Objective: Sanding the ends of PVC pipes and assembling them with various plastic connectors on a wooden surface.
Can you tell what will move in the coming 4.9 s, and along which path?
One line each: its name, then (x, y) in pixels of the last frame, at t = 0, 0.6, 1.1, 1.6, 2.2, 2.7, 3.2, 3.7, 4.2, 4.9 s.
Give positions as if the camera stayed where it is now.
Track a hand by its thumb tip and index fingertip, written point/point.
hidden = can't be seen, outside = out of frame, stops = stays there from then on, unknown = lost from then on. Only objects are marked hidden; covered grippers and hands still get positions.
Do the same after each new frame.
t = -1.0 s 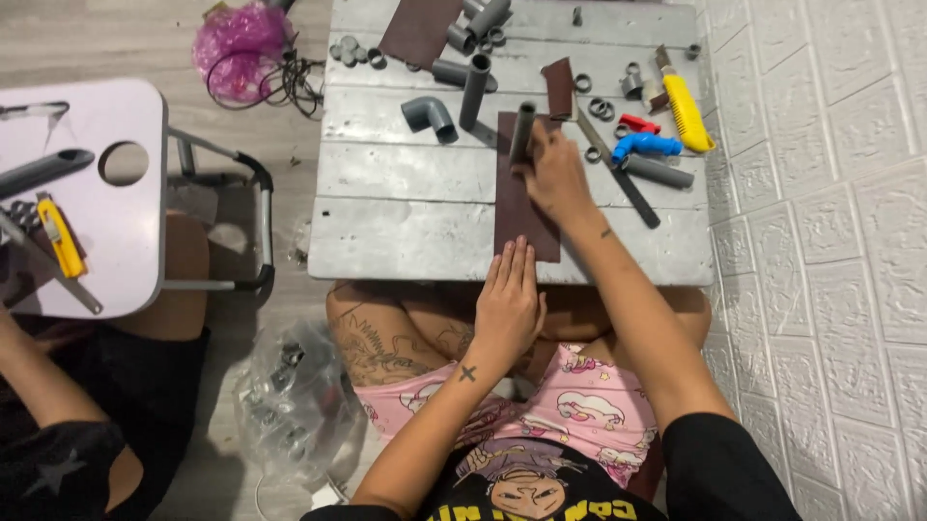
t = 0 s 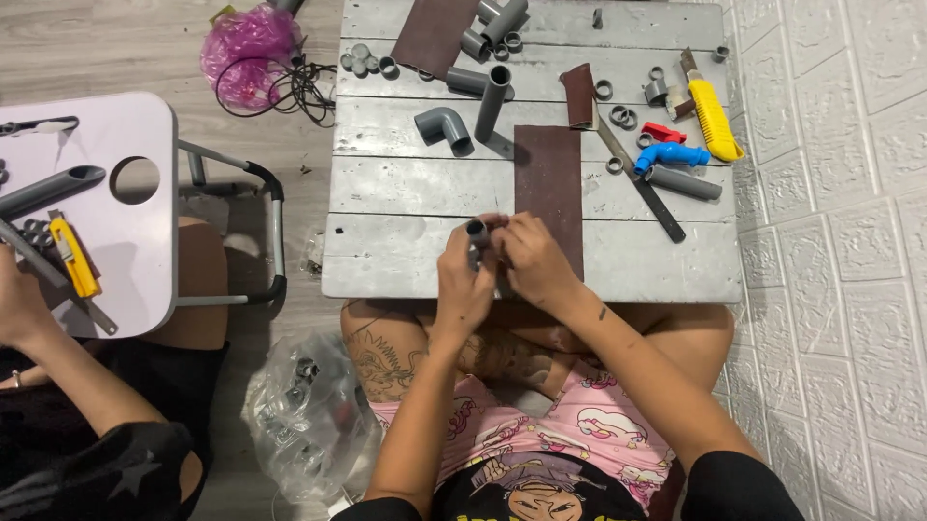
gray straight PVC pipe: (477, 242) (404, 170) (396, 173) stops
gray straight PVC pipe: (491, 104) (493, 97) (552, 151) (567, 180) (495, 93) (491, 90) (492, 88) (576, 206) (567, 136) (493, 81)
left hand: (501, 238)/(491, 216) (400, 187)/(386, 155) (562, 282)/(549, 236) (566, 282)/(548, 240) (566, 280)/(549, 239) (566, 283)/(548, 240) (565, 284)/(567, 245) stops
right hand: (500, 252)/(492, 235) (476, 128)/(486, 108) (521, 175)/(534, 160) (538, 197)/(545, 180) (487, 125)/(489, 101) (543, 134)/(548, 99) (481, 125)/(493, 83) (546, 218)/(557, 200) (543, 154)/(550, 138) (481, 116)/(490, 95)

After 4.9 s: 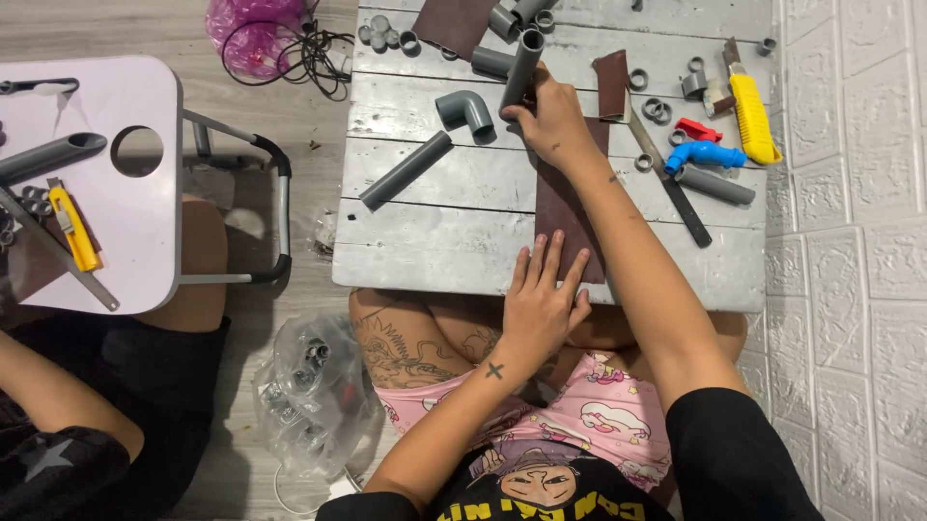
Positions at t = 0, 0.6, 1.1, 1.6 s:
gray PVC elbow connector: (466, 109) (479, 111) (439, 95) (432, 91)
left hand: (580, 287)/(586, 251) (496, 129)/(468, 71) (448, 102)/(447, 62) (424, 111)/(418, 74)
right hand: (505, 108)/(516, 87) (510, 47)/(538, 21) (501, 112)/(519, 70) (500, 121)/(511, 90)

